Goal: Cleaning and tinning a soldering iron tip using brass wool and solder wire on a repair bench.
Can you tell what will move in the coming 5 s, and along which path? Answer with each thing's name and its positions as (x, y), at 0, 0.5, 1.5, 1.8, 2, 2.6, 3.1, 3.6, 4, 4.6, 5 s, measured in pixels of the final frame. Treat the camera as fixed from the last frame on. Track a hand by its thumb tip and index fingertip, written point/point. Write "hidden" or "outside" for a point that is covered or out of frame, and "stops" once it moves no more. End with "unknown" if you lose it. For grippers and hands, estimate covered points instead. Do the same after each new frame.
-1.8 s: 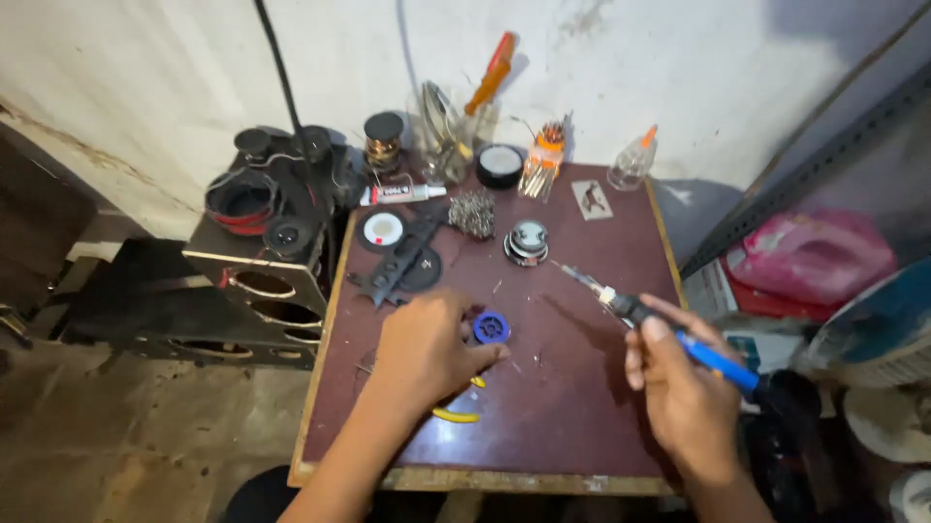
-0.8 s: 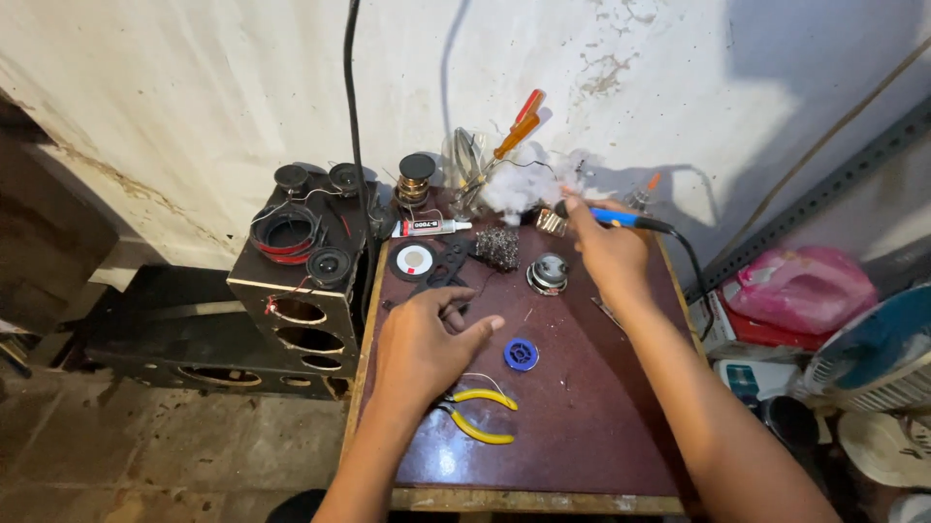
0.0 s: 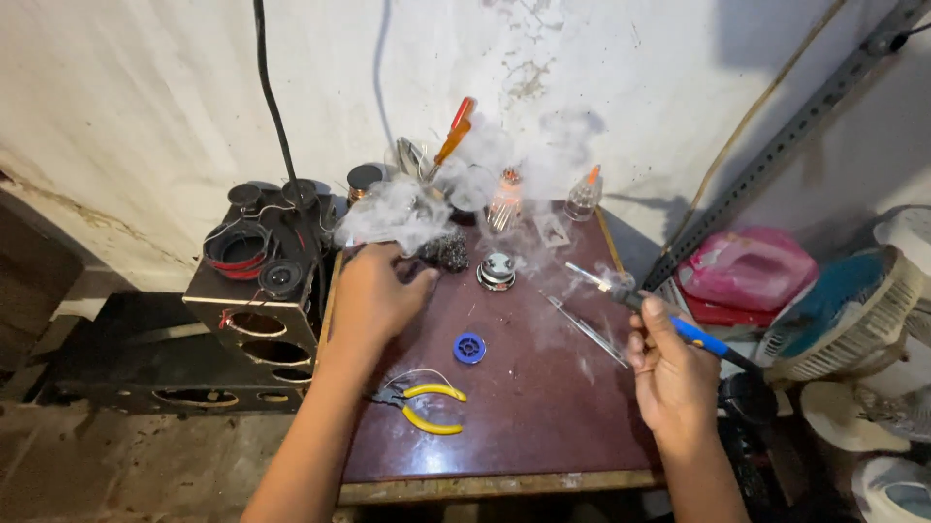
blue-handled soldering iron: (663, 317) (673, 312) (640, 323) (638, 322) (638, 325) (630, 326) (630, 327) (664, 318) (626, 326) (634, 324) (648, 323)
ball of metal wool: (445, 251) (455, 242) (455, 291) (449, 288) (456, 287) (480, 301) (483, 304) (468, 292) (491, 308) (493, 306) (478, 298)
left hand: (433, 274)/(407, 279) (449, 258)/(454, 226) (458, 304)/(453, 270) (449, 300)/(440, 270) (454, 300)/(450, 271) (477, 309)/(478, 286) (482, 315)/(481, 300) (465, 302)/(463, 282) (492, 321)/(490, 289) (493, 317)/(491, 289) (475, 310)/(474, 279)
right hand: (649, 303)/(644, 297) (690, 301)/(679, 322) (649, 309)/(623, 310) (645, 310)/(628, 325) (645, 313)/(620, 313) (632, 315)/(608, 317) (628, 317)/(608, 316) (682, 305)/(642, 312) (628, 316)/(608, 317) (642, 313)/(614, 314) (655, 310)/(623, 314)

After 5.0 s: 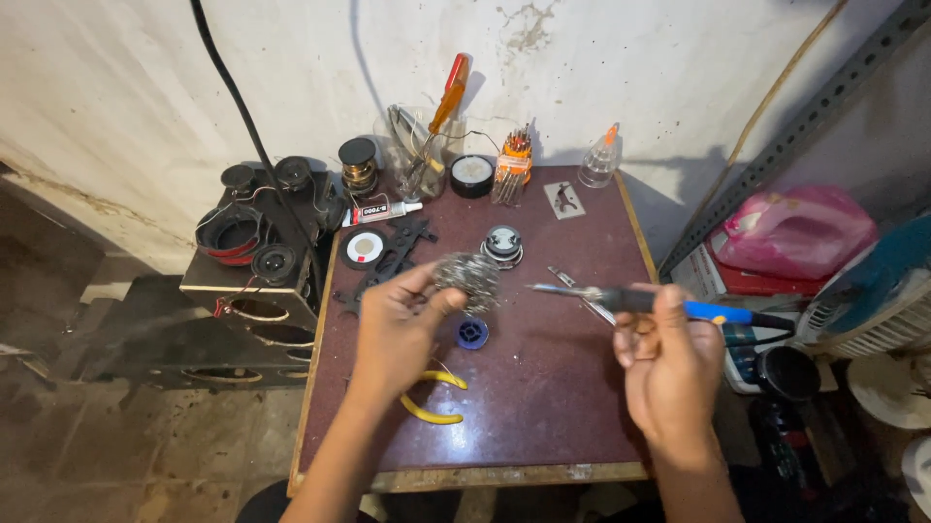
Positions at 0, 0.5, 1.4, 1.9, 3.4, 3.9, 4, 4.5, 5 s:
blue-handled soldering iron: (662, 305) (632, 310) (637, 312) (666, 315) (618, 312) (654, 318) (661, 319) (665, 316) (674, 316)
ball of metal wool: (468, 282) (489, 293) (480, 292) (469, 282) (535, 327) (561, 325) (566, 325) (575, 330) (476, 320)
left hand: (467, 294)/(466, 261) (490, 307)/(487, 270) (482, 307)/(482, 273) (466, 298)/(463, 267) (543, 367)/(523, 316) (546, 355)/(521, 304) (562, 372)/(537, 360) (521, 364)/(522, 353) (462, 348)/(463, 350)
right hand: (670, 291)/(634, 294) (638, 298)/(609, 301) (638, 302)/(618, 303) (676, 305)/(645, 305) (564, 351)/(602, 299) (594, 343)/(642, 309) (596, 340)/(648, 305) (605, 344)/(652, 308) (643, 333)/(669, 306)

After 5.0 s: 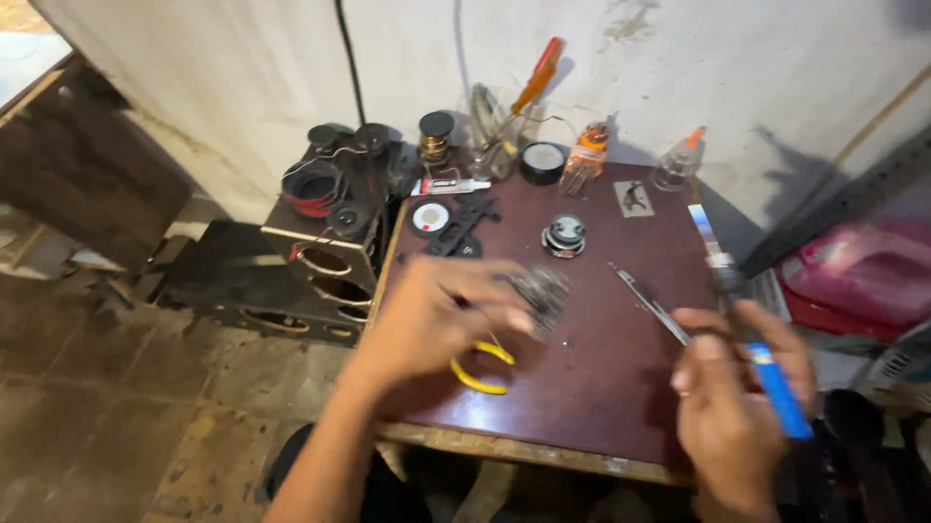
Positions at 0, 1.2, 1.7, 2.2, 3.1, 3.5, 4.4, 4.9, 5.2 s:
blue-handled soldering iron: (746, 325) (758, 330) (733, 317) (771, 315) (770, 314) (699, 310) (677, 317) (675, 322) (667, 323)
ball of metal wool: (538, 298) hidden (437, 298) (437, 298) (440, 249) (506, 231) (541, 219) stops
left hand: (527, 318)/(528, 321) (524, 283)/(525, 266) (446, 245)/(445, 236) (415, 360)/(408, 349) (456, 257)/(427, 253) (522, 245)/(493, 216) (587, 325)/(616, 320) (611, 332)/(620, 332) (594, 335)/(603, 337)
right hand: (709, 338)/(742, 315) (755, 345)/(761, 297) (716, 326)/(730, 288) (757, 317)/(776, 286) (754, 321)/(774, 285) (698, 316)/(694, 277) (634, 337)/(665, 290) (629, 332)/(656, 299) (624, 335)/(647, 302)

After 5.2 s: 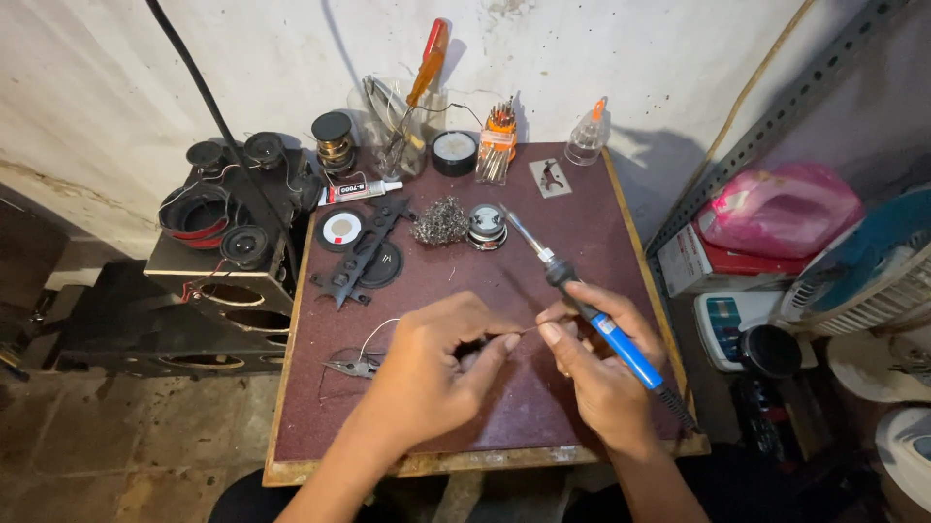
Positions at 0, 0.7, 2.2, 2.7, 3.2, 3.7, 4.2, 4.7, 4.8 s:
blue-handled soldering iron: (589, 308) (661, 280) (606, 314) (591, 321) (603, 317) (610, 312) (641, 299) stops
ball of metal wool: (439, 222) (444, 216) (393, 252) stops
short thin piece of wire: (527, 330) hidden (448, 260) (452, 266) (444, 267) (439, 261) hidden hidden hidden
left hand: (514, 338)/(524, 338) (439, 230)/(443, 232) (439, 271)/(442, 264) (445, 278)/(450, 276) (437, 279)/(445, 278) (433, 275)/(437, 269) (428, 168)/(426, 170) (421, 158)/(427, 160) (420, 158)/(429, 160)
right hand: (549, 327)/(568, 289) (645, 290)/(654, 254) (588, 317)/(586, 274) (573, 329)/(571, 285) (587, 323)/(584, 278) (596, 319)/(593, 278) (631, 308)/(631, 265) stops

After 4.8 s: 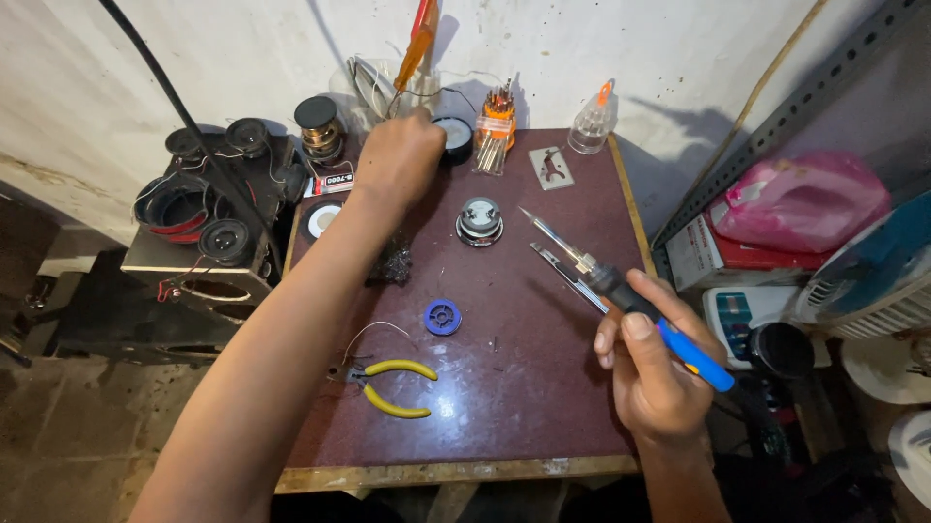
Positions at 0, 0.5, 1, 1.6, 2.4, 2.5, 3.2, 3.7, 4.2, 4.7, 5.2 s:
blue-handled soldering iron: (649, 314) (656, 313) (624, 311) (578, 306) stops
left hand: (412, 146)/(422, 148) (410, 157)/(419, 150) (409, 271)/(414, 273) (415, 274)/(426, 291) (420, 277)/(432, 289) (420, 277)/(433, 288) (419, 278)/(434, 288) (421, 275)/(433, 287) (414, 281)/(431, 282) stops
right hand: (633, 319)/(629, 273) (641, 316)/(642, 269) (613, 299)/(596, 278) (564, 298)/(550, 276) (559, 297)/(547, 271) (559, 299)/(547, 272) (552, 302)/(542, 275) stops

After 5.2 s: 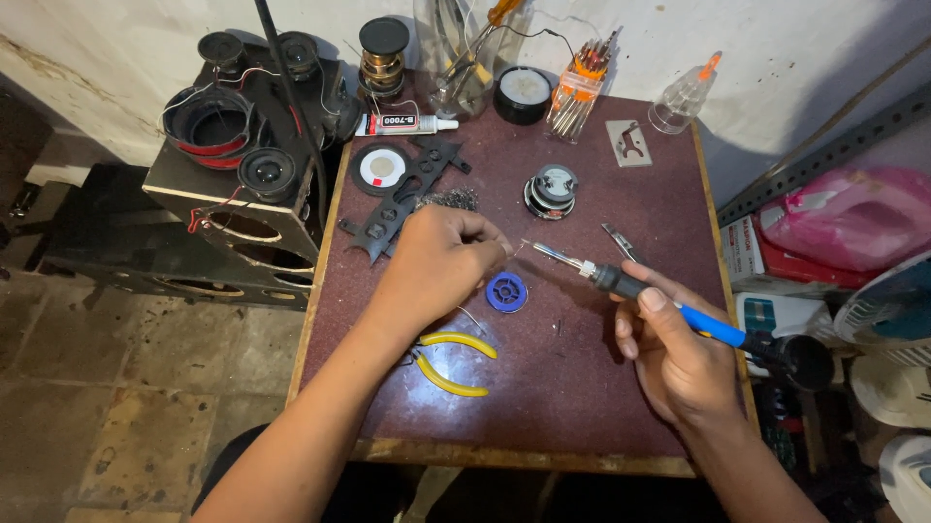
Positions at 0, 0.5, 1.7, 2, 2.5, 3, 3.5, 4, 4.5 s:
blue-handled soldering iron: (663, 301) (663, 302) (663, 301) (663, 302) (666, 301) (684, 302) (696, 306) (631, 273) (628, 270)
short thin piece of wire: (518, 248) (518, 249) (518, 249) (518, 249) (521, 248) (523, 247) (538, 258) (552, 269) (540, 259)
left hand: (499, 257)/(513, 259) (500, 253)/(512, 258) (496, 255)/(511, 259) (498, 254)/(511, 258) (500, 252)/(511, 253) (504, 257)/(512, 255) (524, 257)/(522, 268) (540, 275)/(539, 280) (522, 262)/(527, 252)
right hand: (641, 301)/(630, 268) (641, 301)/(627, 270) (642, 303)/(629, 270) (641, 304)/(629, 271) (646, 299)/(631, 266) (669, 300)/(652, 267) (698, 299)/(675, 263) (592, 274)/(612, 229) (589, 270)/(610, 230)

